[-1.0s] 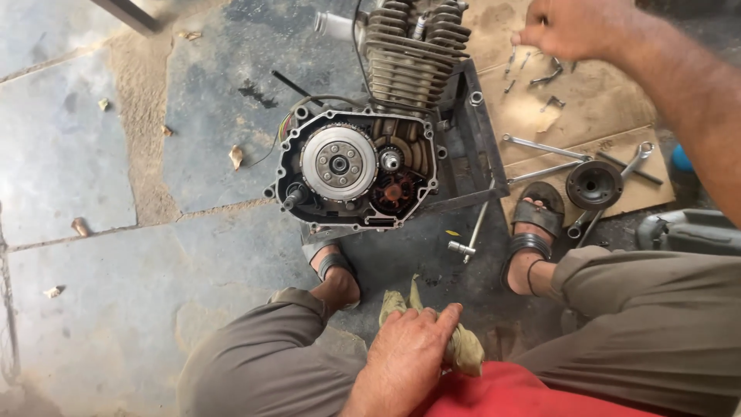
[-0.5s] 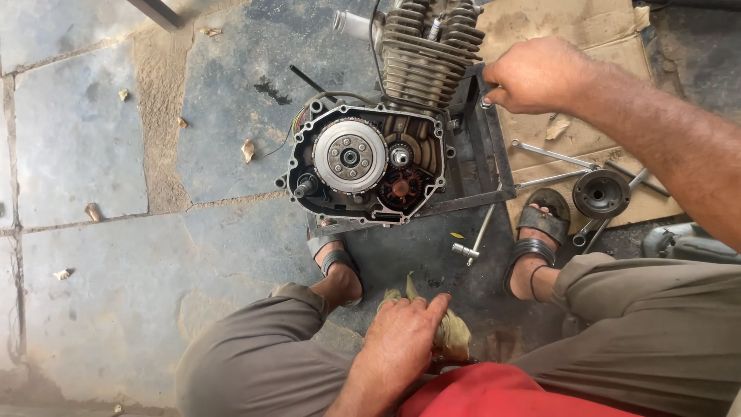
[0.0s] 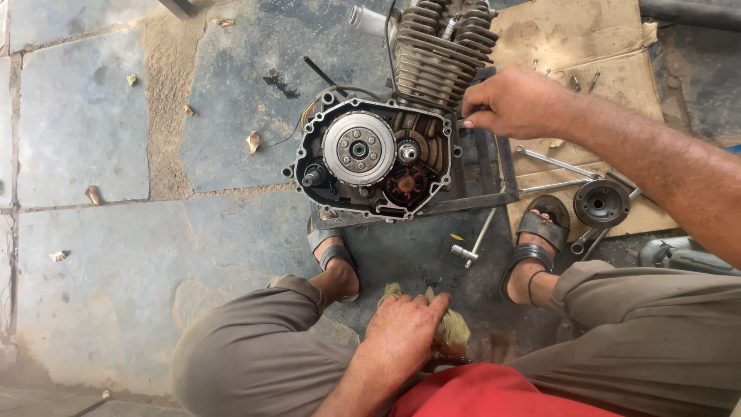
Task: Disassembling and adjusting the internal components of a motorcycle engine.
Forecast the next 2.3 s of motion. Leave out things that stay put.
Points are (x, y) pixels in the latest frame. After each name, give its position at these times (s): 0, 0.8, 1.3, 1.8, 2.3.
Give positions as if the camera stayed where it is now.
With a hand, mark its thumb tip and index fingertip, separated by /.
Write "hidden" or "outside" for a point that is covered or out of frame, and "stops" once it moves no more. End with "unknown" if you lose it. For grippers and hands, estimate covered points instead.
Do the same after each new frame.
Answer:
yellow-green cloth rag: (449, 331) (456, 338) (461, 324) (447, 315) (439, 299)
left hand: (431, 345)/(442, 297) (439, 341)/(443, 316) (438, 317)/(444, 301) (422, 323)/(434, 296) (414, 296)/(422, 281)
right hand: (468, 125)/(470, 119) (636, 392)/(686, 384) unknown

